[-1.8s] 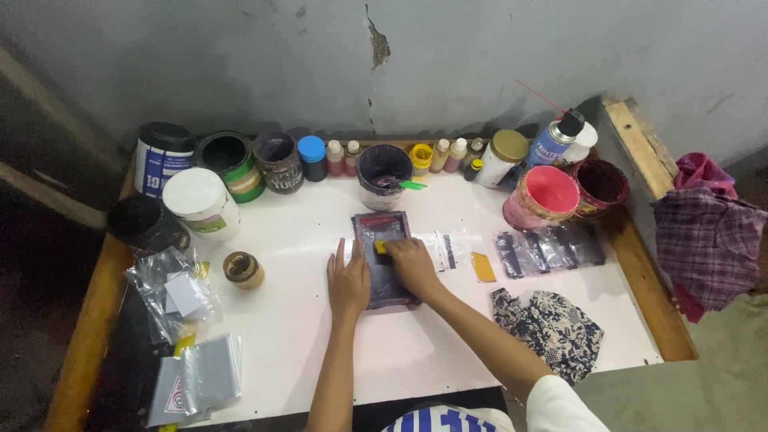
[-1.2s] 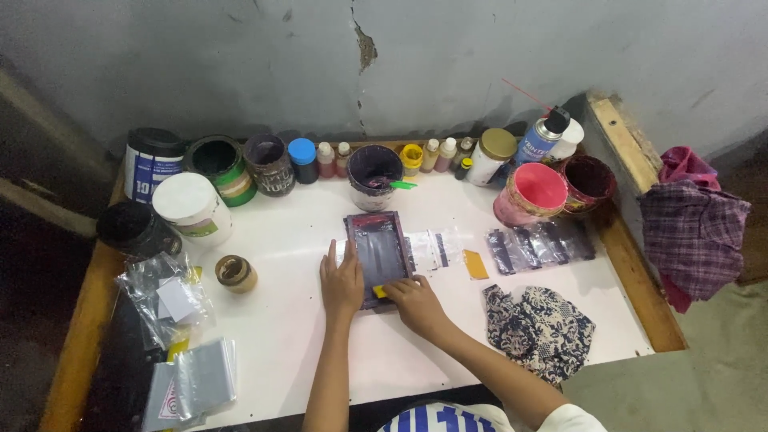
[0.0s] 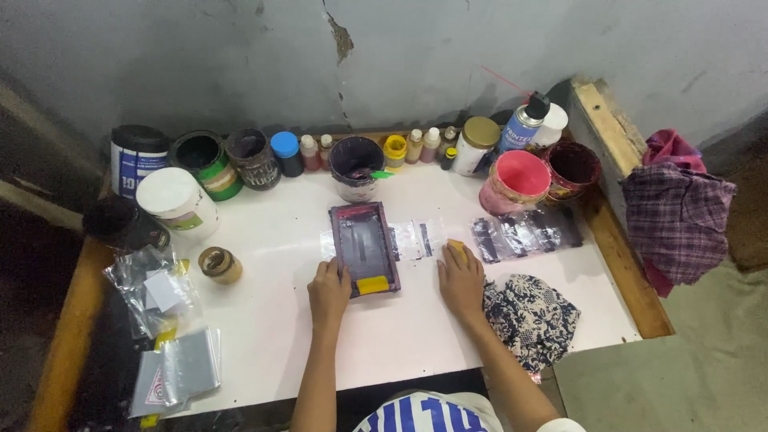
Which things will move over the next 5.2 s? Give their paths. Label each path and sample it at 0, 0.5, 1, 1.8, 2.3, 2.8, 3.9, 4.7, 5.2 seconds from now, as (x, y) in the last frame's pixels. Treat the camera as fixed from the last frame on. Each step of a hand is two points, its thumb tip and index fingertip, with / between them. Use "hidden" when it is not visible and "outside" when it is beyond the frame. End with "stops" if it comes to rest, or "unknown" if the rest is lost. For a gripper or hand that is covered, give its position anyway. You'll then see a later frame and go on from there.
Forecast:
purple screen printing frame: (365, 250) (363, 247) (340, 249) stops
yellow squeegee: (372, 284) (372, 284) (372, 284) (372, 284) (372, 284) (345, 287) (319, 231) (321, 263) (308, 224)
left hand: (344, 268)/(337, 261) (340, 267)/(333, 260) (316, 274)/(310, 263) (322, 268)/(317, 260) (323, 268)/(307, 257) (359, 307)/(327, 249) (363, 295)/(318, 252) stops
right hand: (440, 262)/(443, 248) (440, 262)/(444, 249) (442, 260)/(452, 245) (442, 259)/(460, 243) (444, 260)/(460, 243) (353, 303)/(348, 282) (350, 238)/(346, 236) (359, 296)/(353, 273) (346, 235)/(343, 234)

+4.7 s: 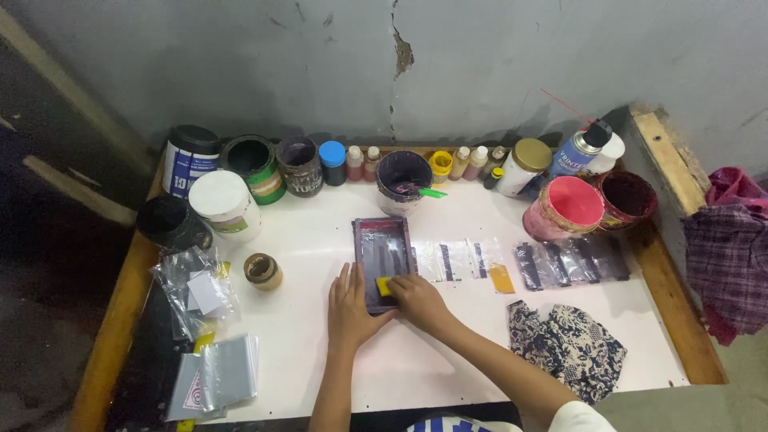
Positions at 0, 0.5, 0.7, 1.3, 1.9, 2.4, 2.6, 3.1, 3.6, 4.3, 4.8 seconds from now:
yellow squeegee: (386, 286) (382, 243) (379, 245) (384, 297) (388, 260) (390, 300) (392, 290) (380, 248) (382, 286) (376, 250) (385, 295)
right hand: (393, 310)/(389, 286) (386, 248)/(382, 247) (385, 249)/(380, 248) (389, 312)/(391, 297) (396, 262)/(392, 264) (396, 309)/(396, 305) (397, 295)/(398, 294) (388, 252)/(383, 248) (390, 304)/(384, 287) (379, 257)/(379, 254) (391, 315)/(389, 295)

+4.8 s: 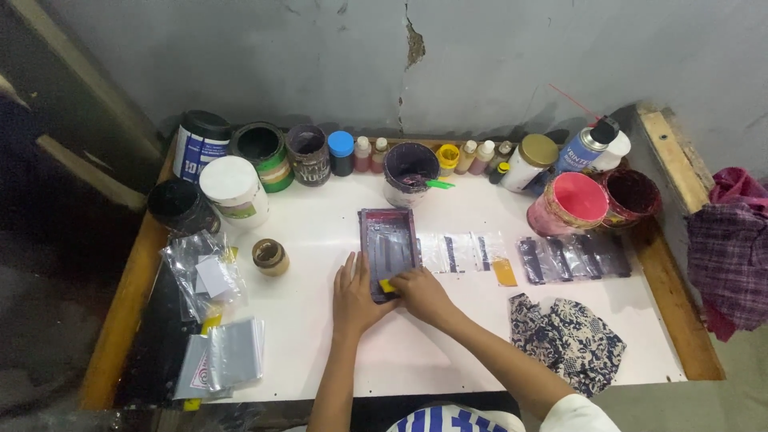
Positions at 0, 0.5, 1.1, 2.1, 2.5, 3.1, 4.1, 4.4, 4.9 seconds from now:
yellow squeegee: (388, 286) (391, 255) (392, 280) (382, 228) (384, 258) (386, 246) (384, 289) (389, 237) (388, 255)
left hand: (402, 300)/(366, 253) (405, 302)/(365, 254) (385, 279)/(358, 247) (363, 254)/(360, 234) stops
right hand: (393, 305)/(392, 286) (399, 260)/(391, 255) (403, 288)/(396, 277) (388, 228)/(380, 225) (396, 264)/(384, 258) (394, 250)/(387, 250) (391, 302)/(383, 288) (396, 240)/(387, 239) (399, 258)/(387, 254)

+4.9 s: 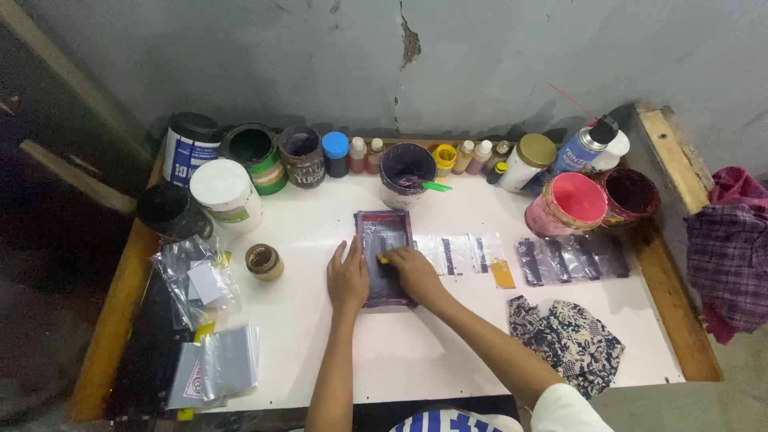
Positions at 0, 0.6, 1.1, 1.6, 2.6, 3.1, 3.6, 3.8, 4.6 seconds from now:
yellow squeegee: (385, 258) (391, 261) (381, 237) (383, 288) (375, 262) (380, 298) (310, 340) stops
left hand: (360, 257)/(357, 237) (360, 258)/(357, 237) (361, 257)/(358, 236) (361, 258)/(357, 237) (360, 257)/(357, 237) (360, 258)/(356, 239) (357, 255)/(345, 246) (372, 268)/(354, 259) (362, 265)/(354, 260)
right hand: (396, 261)/(384, 257) (395, 267)/(389, 265) (388, 239)/(380, 236) (396, 294)/(385, 290) (387, 264)/(375, 262) (388, 302)/(381, 299) (461, 282)/(466, 267) (488, 283)/(500, 266) (485, 283)/(497, 268)

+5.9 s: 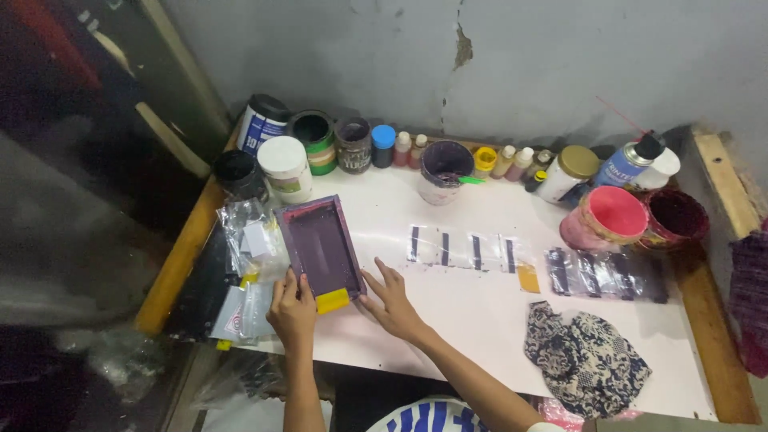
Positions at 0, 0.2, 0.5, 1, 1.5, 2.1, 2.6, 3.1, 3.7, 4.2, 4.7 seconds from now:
black and white patterned cloth: (587, 358) (587, 358) (587, 358) (546, 359) (482, 342) (485, 340) (483, 342) (482, 342) (479, 343) (486, 343) (485, 347)
left hand: (302, 278)/(292, 269) (302, 279)/(293, 271) (308, 281)/(277, 271) (412, 281)/(460, 283) (444, 315)/(455, 297) (444, 305)/(444, 333) (412, 288)/(458, 291) (443, 292)/(456, 303) (443, 300)/(452, 301) (466, 315)/(465, 294) (451, 301)/(455, 290)
right hand: (360, 299)/(361, 272) (355, 298)/(359, 273) (418, 300)/(425, 267) (502, 334)/(502, 330) (462, 288)/(459, 296) (457, 303)/(458, 310) (492, 293)/(484, 294) (468, 308)/(463, 319) (452, 321)/(451, 330) (471, 310)/(468, 321) (482, 312)/(474, 315)

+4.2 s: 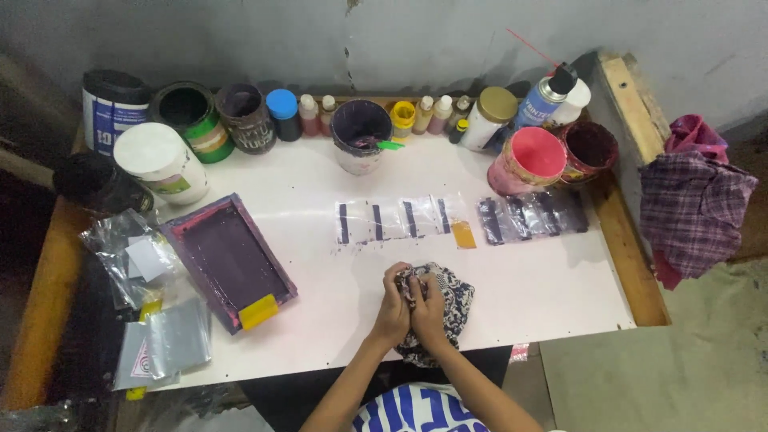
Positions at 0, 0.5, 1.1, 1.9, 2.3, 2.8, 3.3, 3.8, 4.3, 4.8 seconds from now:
black and white patterned cloth: (433, 310) (434, 312) (417, 310) stops
clear plastic sheet with dark stripes: (397, 220) (397, 220) (397, 220) (396, 219) (398, 219) (401, 217) (469, 212) (534, 217) stops
left hand: (410, 288)/(405, 266) (392, 278)/(395, 264) (350, 236)/(349, 229) (329, 207)/(333, 204) (331, 205)/(333, 206) (337, 207)/(339, 204) (397, 196)/(397, 190) (467, 206)/(463, 195) (474, 206)/(470, 198) (475, 199)/(470, 185)
right hand: (414, 280)/(413, 290) (425, 279)/(418, 284) (391, 279)/(392, 270) (460, 206)/(458, 203) (459, 204)/(456, 202) (463, 207)/(462, 202) (540, 212)/(540, 201) (597, 207)/(599, 198) stops

